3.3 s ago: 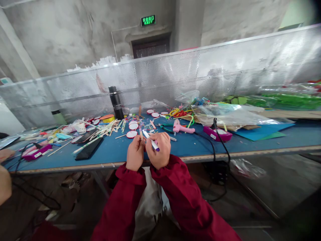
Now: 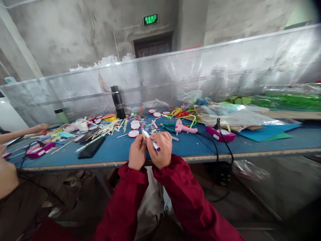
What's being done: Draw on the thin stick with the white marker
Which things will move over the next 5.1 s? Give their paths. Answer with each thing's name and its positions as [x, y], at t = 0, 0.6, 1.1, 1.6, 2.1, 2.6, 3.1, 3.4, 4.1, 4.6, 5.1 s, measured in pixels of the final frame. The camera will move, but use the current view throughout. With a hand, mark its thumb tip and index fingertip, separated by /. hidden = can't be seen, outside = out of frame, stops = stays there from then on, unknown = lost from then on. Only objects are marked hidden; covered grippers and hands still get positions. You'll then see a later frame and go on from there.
white marker with purple end: [151, 141] [151, 141] [151, 140] [152, 141] [152, 140] [153, 140] [152, 141] [152, 141] [153, 141] [161, 136] [154, 142]
left hand: [147, 139]/[149, 141] [147, 139]/[148, 141] [147, 139]/[147, 142] [147, 140]/[148, 142] [148, 139]/[148, 142] [148, 139]/[148, 141] [148, 139]/[148, 141] [148, 139]/[148, 141] [148, 139]/[148, 141] [147, 138]/[147, 142] [146, 142]/[145, 149]
right hand: [150, 139]/[150, 141] [149, 138]/[150, 142] [149, 138]/[150, 142] [150, 138]/[150, 142] [150, 138]/[150, 141] [151, 138]/[152, 141] [150, 138]/[151, 142] [150, 138]/[151, 142] [151, 138]/[152, 141] [158, 134]/[156, 134] [152, 140]/[153, 145]

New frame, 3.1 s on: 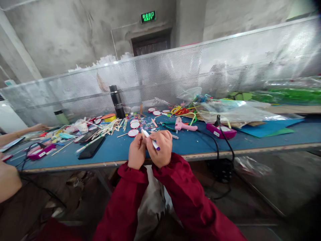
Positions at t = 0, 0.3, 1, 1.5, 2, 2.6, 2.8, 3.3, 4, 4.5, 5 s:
white marker with purple end: [151, 140] [151, 140] [152, 139] [160, 134] [153, 141] stops
left hand: [147, 138]/[147, 140] [147, 138]/[147, 140] [147, 137]/[148, 140] [146, 137]/[146, 141] [145, 140]/[144, 148] stops
right hand: [149, 137]/[150, 141] [149, 137]/[150, 141] [150, 137]/[151, 140] [156, 133]/[155, 133] [150, 139]/[152, 143] stops

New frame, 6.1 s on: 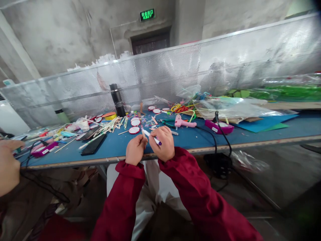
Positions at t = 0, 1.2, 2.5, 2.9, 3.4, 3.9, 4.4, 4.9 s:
left hand: [146, 138]/[145, 145] [146, 138]/[145, 145] [146, 138]/[145, 145] [146, 138]/[145, 146] [146, 138]/[145, 146] [144, 135]/[145, 141] stops
right hand: [151, 135]/[152, 139] [151, 135]/[152, 139] [153, 135]/[153, 139] [152, 135]/[153, 140] [152, 135]/[154, 140] [151, 132]/[149, 133] [153, 137]/[151, 133] [152, 136]/[151, 135]

